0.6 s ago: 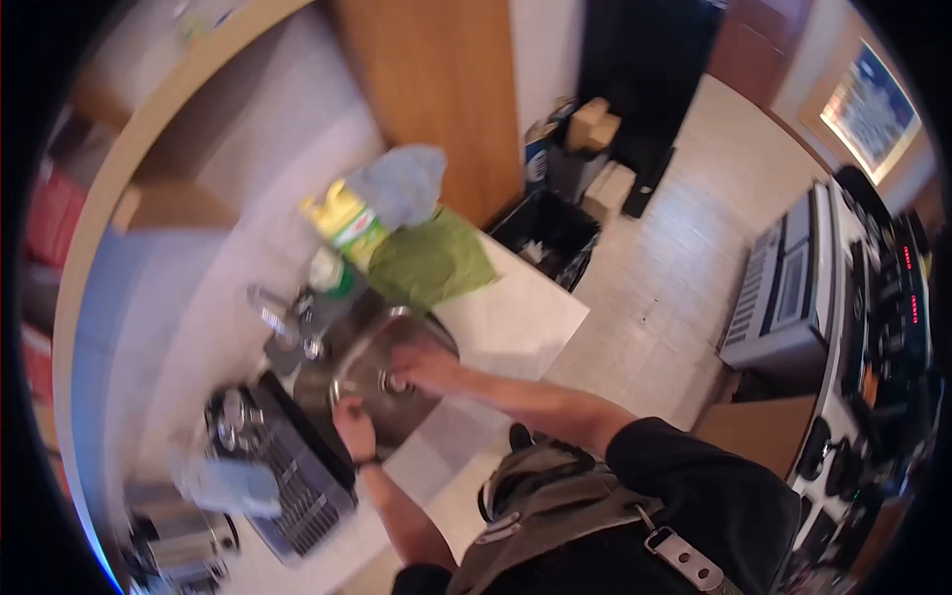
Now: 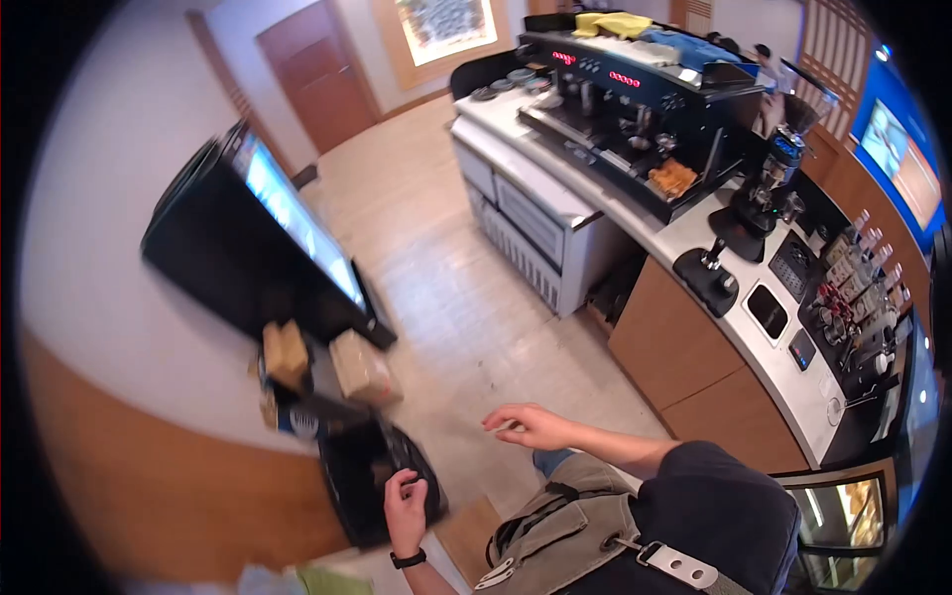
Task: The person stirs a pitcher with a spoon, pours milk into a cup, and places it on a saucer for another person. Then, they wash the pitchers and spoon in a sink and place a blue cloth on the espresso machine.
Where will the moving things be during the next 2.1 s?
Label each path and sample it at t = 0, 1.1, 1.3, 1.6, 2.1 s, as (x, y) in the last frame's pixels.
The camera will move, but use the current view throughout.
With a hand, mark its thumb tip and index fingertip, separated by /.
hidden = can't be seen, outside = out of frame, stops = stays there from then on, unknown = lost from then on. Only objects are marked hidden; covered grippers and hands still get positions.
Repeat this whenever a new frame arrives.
blue cloth: (690, 48) (690, 48) (694, 48) (691, 26) (680, 139)
left hand: (422, 484)/(412, 476) (684, 36)/(683, 27) (683, 37)/(681, 29) outside (613, 120)/(626, 116)
right hand: (498, 433)/(487, 423) (640, 229)/(646, 233) (632, 222)/(638, 227) (631, 219)/(639, 220) (660, 141)/(673, 137)

